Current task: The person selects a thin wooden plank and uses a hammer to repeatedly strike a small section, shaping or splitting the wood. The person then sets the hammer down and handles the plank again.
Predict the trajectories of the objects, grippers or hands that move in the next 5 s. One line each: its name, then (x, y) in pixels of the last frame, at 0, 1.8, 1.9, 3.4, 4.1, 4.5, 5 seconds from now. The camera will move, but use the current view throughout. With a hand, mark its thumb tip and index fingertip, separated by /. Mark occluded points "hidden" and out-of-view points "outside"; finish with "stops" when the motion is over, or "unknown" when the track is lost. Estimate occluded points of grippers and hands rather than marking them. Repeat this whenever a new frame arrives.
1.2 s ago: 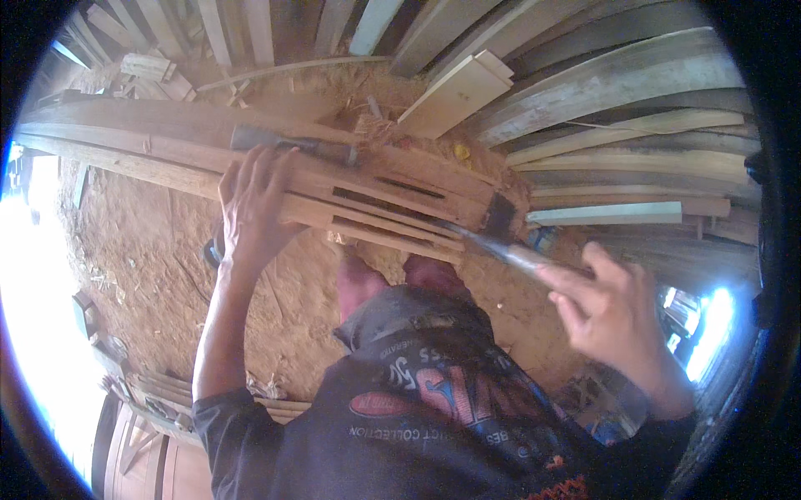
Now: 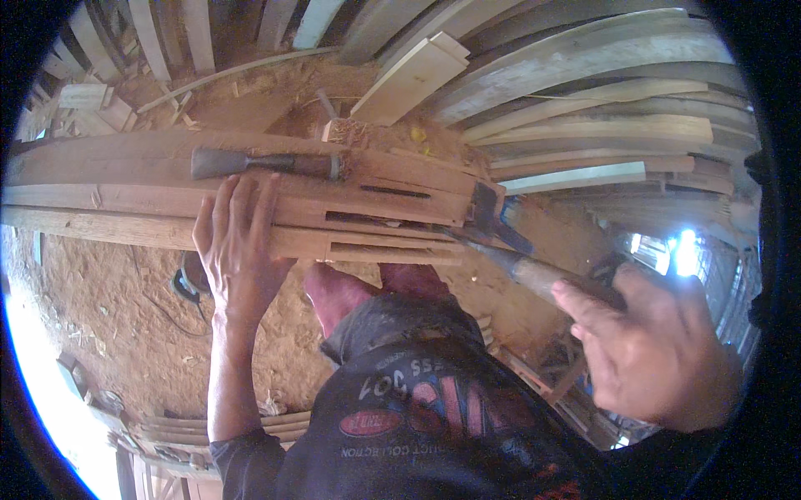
long narrow chisel with wooden handle: (523, 269) (473, 233) (474, 232) (437, 228) (469, 209) (556, 183) (512, 254)
left hand: (281, 249)/(269, 179) (286, 238)/(262, 175) (285, 238)/(260, 176) (328, 197)/(321, 184) (233, 160)/(208, 133) (427, 214)/(418, 169) (263, 183)/(248, 166)
right hand: (594, 335)/(571, 295) (520, 253)/(510, 231) (515, 252)/(505, 231) (467, 241)/(455, 209) (488, 205)/(472, 201) (550, 257)/(551, 206) (552, 287)/(546, 247)

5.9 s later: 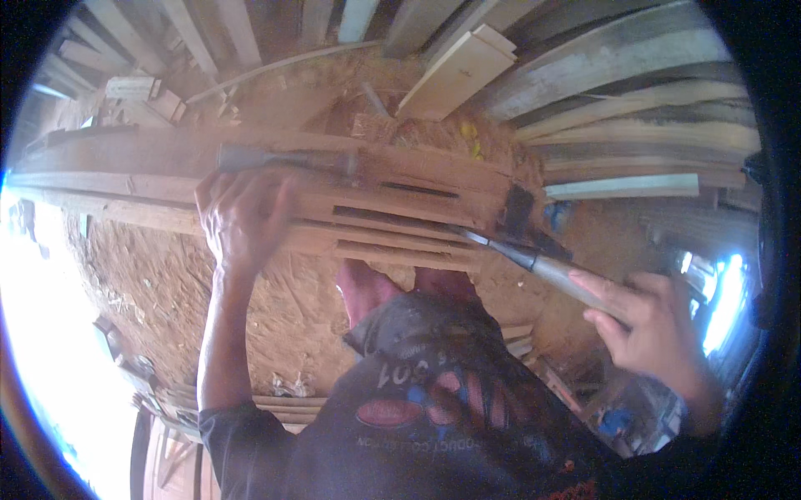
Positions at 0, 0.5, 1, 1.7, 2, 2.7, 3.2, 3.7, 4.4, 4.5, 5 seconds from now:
long narrow chisel with wooden handle: (536, 264) (501, 247) (497, 251) (439, 227) (442, 217) (541, 263) (527, 257) (459, 237) (523, 264) (489, 250) (552, 174)
left hand: (285, 183)/(274, 180) (280, 180)/(265, 178) (280, 177)/(266, 173) (288, 171)/(272, 169) (294, 170)/(282, 174) (382, 192)/(363, 161) (286, 182)/(274, 175) (290, 179)/(279, 174) (278, 177)/(269, 167) (277, 176)/(269, 167) (265, 175)/(259, 166)
right hand: (587, 324)/(575, 280) (543, 278)/(531, 245) (538, 273)/(529, 239) (453, 237)/(456, 212) (451, 225)/(461, 207) (558, 279)/(563, 254) (568, 286)/(556, 245) (515, 266)/(499, 224) (555, 285)/(549, 248) (527, 271)/(517, 233) (555, 254)/(555, 218)

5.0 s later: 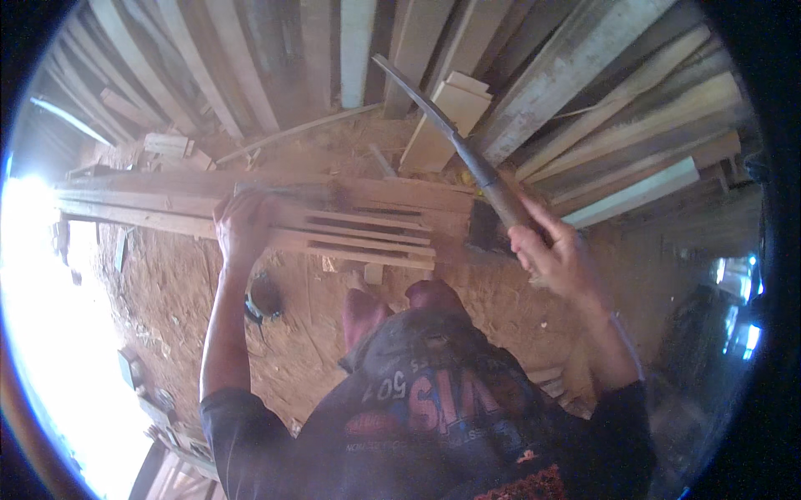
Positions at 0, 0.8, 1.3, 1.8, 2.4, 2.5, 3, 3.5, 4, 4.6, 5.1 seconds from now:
long narrow chisel with wooden handle: (476, 166) (429, 232) stops
wide pale wooden plank with tenon: (443, 125) (443, 125) (443, 125) (444, 120) (442, 147) (453, 147) (701, 196) (716, 276) outside (474, 12) (430, 53)
left hand: (267, 203)/(263, 198) (332, 322)/(329, 315) (363, 307)/(354, 301) (464, 405)/(469, 404) (462, 398)/(460, 399) (445, 395)/(436, 397) (580, 223)/(537, 160) (643, 309)/(611, 237) (88, 324)/(222, 107) (324, 176)/(287, 112) (271, 204)/(267, 139)
right hand: (508, 244)/(510, 216) (443, 281)/(447, 234) (540, 210)/(534, 198) (479, 103)/(485, 85) (471, 142)/(476, 139) (478, 142)/(479, 139) unknown

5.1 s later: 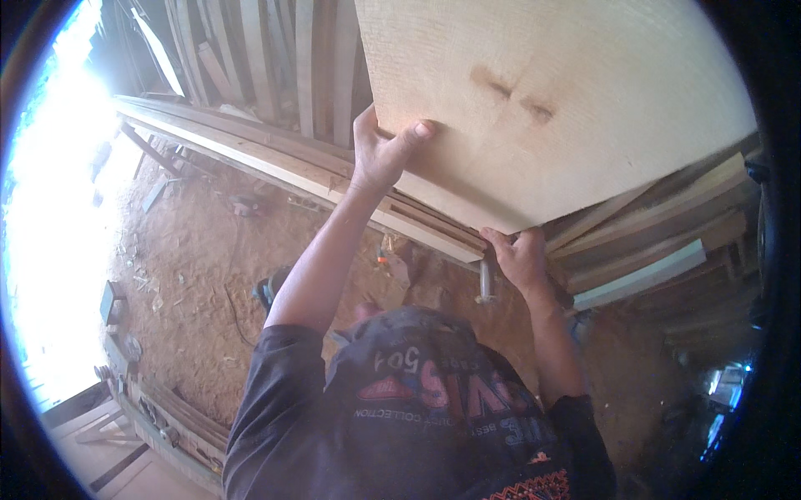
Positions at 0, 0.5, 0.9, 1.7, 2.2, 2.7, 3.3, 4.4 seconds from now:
wide pale wooden plank with tenon: (519, 100) (511, 117) (498, 123) (496, 129) (488, 125) (453, 118) (315, 72) (186, 293)
left hand: (435, 125)/(417, 105) (433, 134)/(415, 119) (422, 148)/(410, 130) (395, 204)/(396, 179) (397, 204)/(396, 177) (395, 205)/(386, 175) (373, 204)/(370, 184) (310, 227)/(291, 208)
right hand: (485, 228)/(494, 219) (477, 231)/(486, 223) (468, 247)/(490, 241) (465, 235)/(478, 220) (465, 233)/(478, 216) (465, 238)/(477, 216) (454, 239)/(466, 221) (544, 231)/(542, 223)

